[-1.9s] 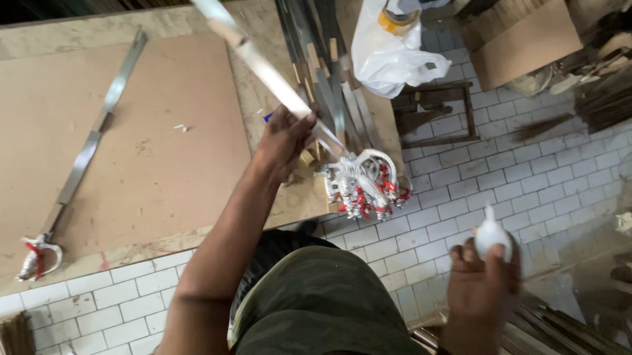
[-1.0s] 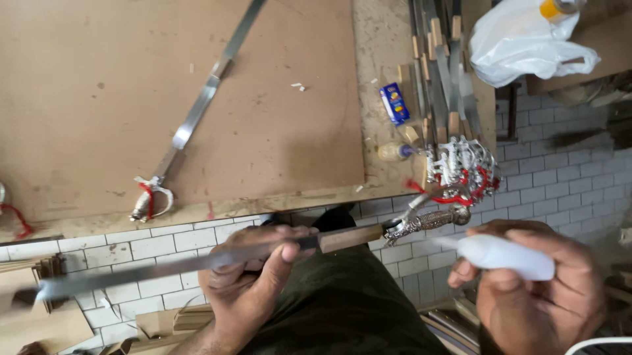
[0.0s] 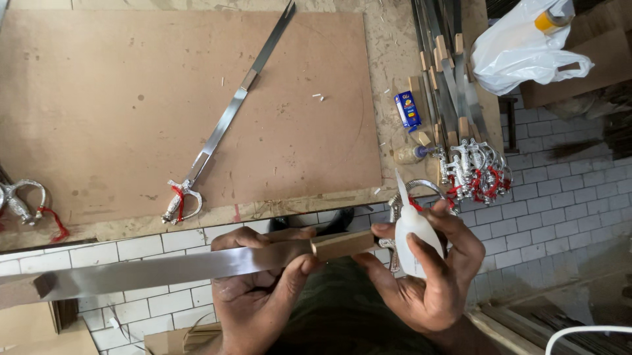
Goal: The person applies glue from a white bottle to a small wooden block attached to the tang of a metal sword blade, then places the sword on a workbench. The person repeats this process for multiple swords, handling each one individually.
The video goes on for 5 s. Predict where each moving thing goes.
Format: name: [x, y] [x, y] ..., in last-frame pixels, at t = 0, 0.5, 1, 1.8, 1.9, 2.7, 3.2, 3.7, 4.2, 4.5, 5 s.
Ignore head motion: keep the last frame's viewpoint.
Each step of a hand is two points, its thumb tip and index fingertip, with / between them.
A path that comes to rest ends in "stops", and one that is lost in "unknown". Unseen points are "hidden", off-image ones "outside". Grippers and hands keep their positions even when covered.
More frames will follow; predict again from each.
white glue bottle: [416, 237] [382, 223] [388, 235] [372, 276] [359, 277] [335, 191] [295, 192] [207, 220] [229, 209] [253, 206] [244, 207]
sword with silver hilt and red tassel: [168, 270] [158, 244] [162, 244] [71, 265] [62, 274] [73, 192] [75, 179] [47, 183] [63, 171] [74, 163] [68, 178]
left hand: [304, 262]/[262, 238] [292, 248]/[250, 221] [307, 252]/[258, 229] [252, 274]/[197, 242] [248, 267]/[198, 235] [209, 207]/[161, 177] [163, 179]/[156, 171] [138, 185]/[122, 175] [154, 178]/[133, 164] [159, 169]/[141, 156] [174, 174]/[139, 153]
right hand: [364, 256]/[412, 232] [348, 240]/[380, 206] [357, 240]/[388, 218] [380, 305]/[374, 274] [371, 300]/[363, 267] [337, 220]/[322, 197] [293, 200]/[302, 179] [209, 229]/[204, 215] [232, 223]/[219, 209] [254, 219]/[243, 203] [246, 215]/[241, 199]

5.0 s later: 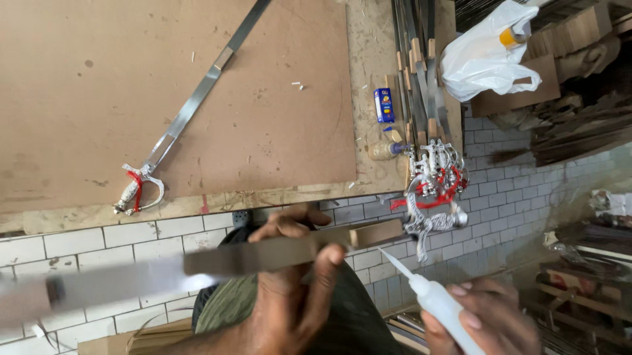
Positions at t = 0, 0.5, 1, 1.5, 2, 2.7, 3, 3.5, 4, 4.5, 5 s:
white glue bottle: [442, 308] [402, 309] [408, 313] [530, 302] [489, 310] [487, 284] [471, 268] [520, 280] outside [604, 257] [613, 242]
sword with silver hilt and red tassel: [183, 271] [234, 304] [228, 308] [324, 256] [329, 284] [165, 194] [130, 125] [334, 190] [446, 268] [506, 274] [539, 257]
left hand: [338, 254]/[311, 232] [359, 259]/[324, 241] [346, 260]/[313, 247] [414, 248]/[356, 229] [398, 270]/[352, 257] [255, 199]/[255, 171] [168, 126]/[146, 99] [347, 196]/[329, 200] [466, 273]/[430, 274] [530, 277]/[484, 288] [556, 263]/[512, 269]
right hand: [422, 309]/[465, 306] [396, 316]/[397, 309] [400, 324]/[405, 311] [523, 311]/[559, 291] [464, 318]/[508, 312] [471, 274]/[485, 256] [461, 265]/[463, 249] [518, 299]/[527, 272] outside [547, 279]/[619, 255] [562, 256]/[624, 239]

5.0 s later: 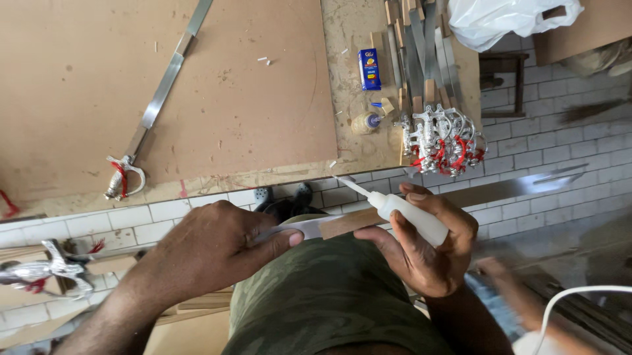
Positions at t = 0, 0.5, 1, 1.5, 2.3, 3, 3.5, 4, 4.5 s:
white glue bottle: [407, 217] [401, 213] [393, 214] [391, 225] [377, 262] [419, 276] [455, 286] [423, 282] [367, 272]
sword with silver hilt and red tassel: [281, 234] [300, 227] [282, 229] [277, 236] [232, 265] [226, 290] [234, 296] [218, 284] [205, 289]
left hand: [299, 242]/[267, 246] [338, 238]/[316, 239] [323, 232]/[308, 232] [313, 241]/[301, 233] [282, 274]/[250, 266] [266, 305]/[243, 293] [274, 297]/[256, 286] [257, 285]/[235, 285] [246, 288]/[221, 287]
right hand: [359, 233]/[389, 213] [365, 223]/[384, 211] [352, 228]/[377, 211] [353, 233]/[372, 222] [371, 281]/[380, 258] [412, 297]/[420, 274] [434, 289]/[482, 275] [401, 285]/[435, 270] [355, 282]/[364, 271]

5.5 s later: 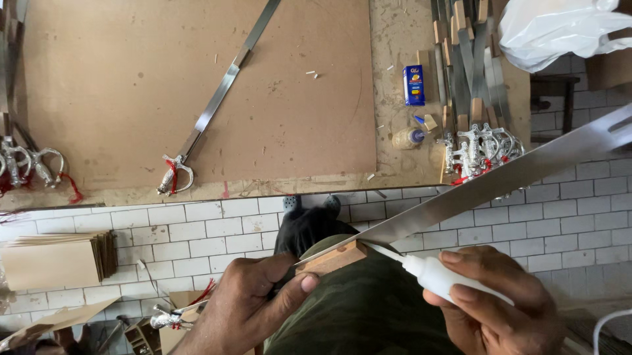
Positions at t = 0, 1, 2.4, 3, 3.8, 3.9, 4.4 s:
white glue bottle: [449, 282] [432, 277] [470, 255] [222, 255] [225, 249] [219, 274] [63, 294]
sword with silver hilt and red tassel: [281, 270] [316, 285] [280, 262] [215, 291] [171, 285] [171, 277] [179, 250]
left hand: [311, 279]/[283, 301] [295, 265]/[301, 297] [221, 252]/[225, 278] [86, 295]/[83, 323] outside/[6, 325] outside/[18, 305] [21, 269]/[58, 270]
right hand: [427, 296]/[454, 283] [424, 288]/[450, 254] [463, 246]/[472, 234] [223, 268]/[230, 200] [218, 236]/[228, 212] [209, 275]/[216, 230] [85, 298]/[31, 311]

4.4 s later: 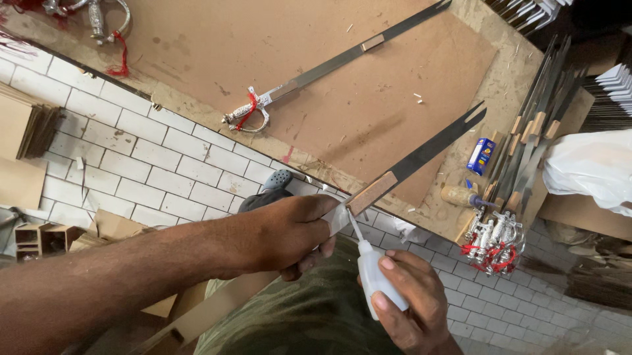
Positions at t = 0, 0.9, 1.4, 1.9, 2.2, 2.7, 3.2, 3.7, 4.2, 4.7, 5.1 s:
white glue bottle: [378, 278] [479, 265] outside outside outside outside outside outside outside [619, 309] [599, 322]
sword with silver hilt and red tassel: [316, 232] [288, 97] [357, 50] [368, 66] stops
sword with silver hilt and red tassel: hidden hidden hidden hidden [610, 195] outside outside outside outside [533, 224] [503, 228]
left hand: [327, 230]/[335, 239] [338, 87]/[334, 99] [463, 75]/[452, 69] [580, 224]/[584, 220] [588, 245]/[576, 223] [608, 248]/[590, 232] outside outside [613, 260]/[600, 250] [486, 245]/[491, 224] [462, 251]/[476, 229]
right hand: [369, 283]/[378, 292] [463, 262]/[518, 269] outside outside outside outside outside outside outside [596, 313]/outside [581, 322]/outside

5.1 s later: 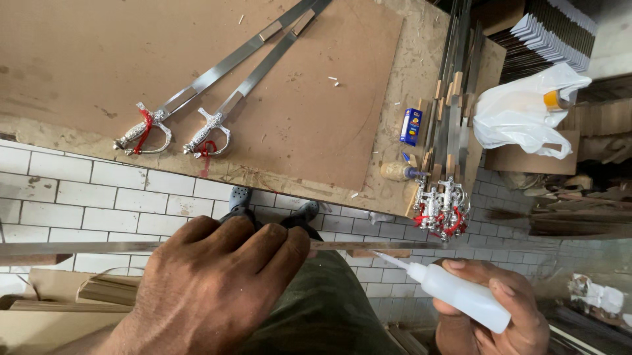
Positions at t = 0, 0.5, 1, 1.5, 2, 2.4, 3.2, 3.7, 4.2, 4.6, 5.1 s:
white glue bottle: [458, 295] [480, 306] [474, 301] [472, 324] [443, 305] [449, 309] [476, 303] [462, 306] [490, 315] [478, 321] [469, 341]
sword with silver hilt and red tassel: [247, 247] [255, 249] [259, 253] [271, 239] [268, 242] [268, 238] [267, 225] [272, 230] [329, 238] [327, 239] [323, 248]
left hand: [278, 264]/[293, 234] [289, 264]/[289, 233] [300, 264]/[291, 245] [308, 263]/[296, 220] [319, 264]/[286, 233] [323, 258]/[285, 236] [316, 256]/[285, 223] [325, 256]/[299, 219] [323, 257]/[328, 207] [323, 258]/[328, 208] [348, 255]/[336, 211]
right hand: [446, 297]/[499, 283] [468, 307]/[530, 297] [458, 303]/[523, 285] [483, 325]/[520, 301] [431, 303]/[490, 299] [431, 305]/[496, 298] [459, 297]/[530, 305] [449, 304]/[513, 303] [474, 311]/[548, 318] [464, 315]/[533, 324] [481, 344]/[500, 311]

